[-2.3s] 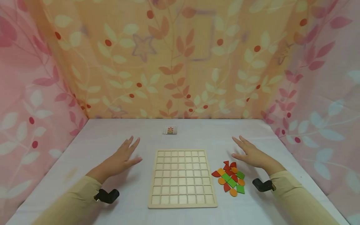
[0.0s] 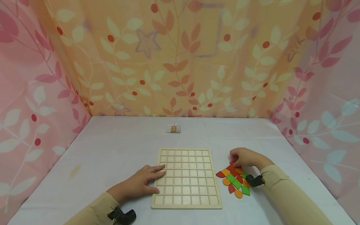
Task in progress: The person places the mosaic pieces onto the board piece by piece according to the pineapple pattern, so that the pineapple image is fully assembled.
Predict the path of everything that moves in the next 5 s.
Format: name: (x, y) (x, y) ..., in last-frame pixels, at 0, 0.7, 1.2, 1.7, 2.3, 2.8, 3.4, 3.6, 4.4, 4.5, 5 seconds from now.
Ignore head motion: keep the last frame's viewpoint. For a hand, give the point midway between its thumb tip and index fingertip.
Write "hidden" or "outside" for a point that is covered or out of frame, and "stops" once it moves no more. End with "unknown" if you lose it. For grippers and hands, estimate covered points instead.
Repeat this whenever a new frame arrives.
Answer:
red triangle tile: (232, 164) (224, 156) (205, 151) (188, 151) (185, 153) stops
right hand: (232, 166) (224, 157) (205, 150) (188, 151) (184, 151) (185, 153) (187, 150) (193, 147) (224, 157) (226, 160) (229, 169)

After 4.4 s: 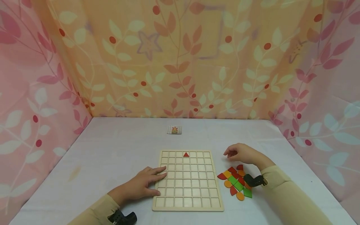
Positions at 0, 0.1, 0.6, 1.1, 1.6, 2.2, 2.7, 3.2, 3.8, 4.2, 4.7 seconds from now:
red quarter-circle tile: (232, 170) (232, 170) (231, 170) (232, 171) (232, 171) (226, 164) (202, 157) (184, 157) (179, 159) stops
right hand: (226, 159) (228, 162) (230, 170) (232, 172) (233, 172) (224, 165) (202, 156) (185, 156) (179, 158) (179, 159) (178, 161)

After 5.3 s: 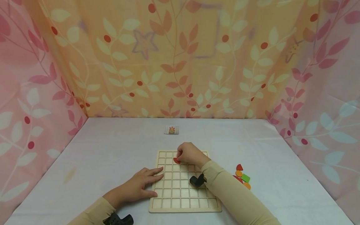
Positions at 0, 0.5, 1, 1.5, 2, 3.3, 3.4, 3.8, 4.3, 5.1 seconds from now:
orange square tile: (225, 174) (225, 174) (225, 174) (225, 174) (225, 174) (226, 174) (225, 174) (214, 165) (193, 156) (183, 160)
right hand: (177, 161) (176, 162) (181, 155) (201, 151) (218, 161) (225, 175) (225, 175) (214, 164) (194, 155) (184, 159)

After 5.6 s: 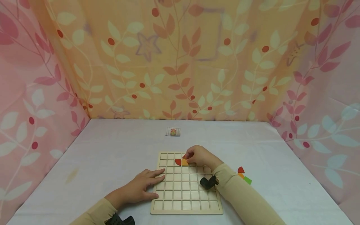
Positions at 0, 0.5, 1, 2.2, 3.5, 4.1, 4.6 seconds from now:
red quarter-circle tile: hidden hidden hidden (220, 180) (214, 170) (202, 164) (193, 162)
right hand: (186, 162) (186, 163) (197, 156) (220, 181) (214, 170) (200, 163) (192, 161)

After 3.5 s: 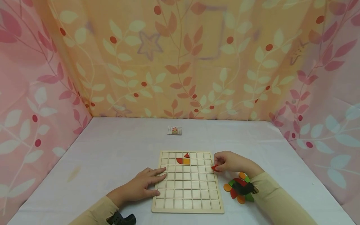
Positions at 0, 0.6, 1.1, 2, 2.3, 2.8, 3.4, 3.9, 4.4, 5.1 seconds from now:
red quarter-circle tile: (215, 169) (203, 163) (194, 161) (194, 162) (193, 161) (194, 158) (193, 161) stops
right hand: (216, 169) (202, 162) (194, 160) (194, 161) (194, 162) (194, 159) (194, 160) (194, 161) (194, 162) (215, 160)

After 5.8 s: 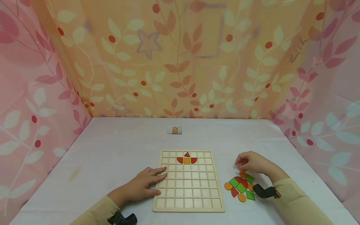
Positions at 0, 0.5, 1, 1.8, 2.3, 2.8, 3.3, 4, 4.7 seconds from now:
red quarter-circle tile: (243, 169) (243, 168) (243, 168) (245, 170) (227, 164) (194, 164) (180, 166) stops
right hand: (237, 169) (244, 170) (244, 170) (245, 173) (226, 164) (195, 161) (181, 164) (182, 167) (195, 160)

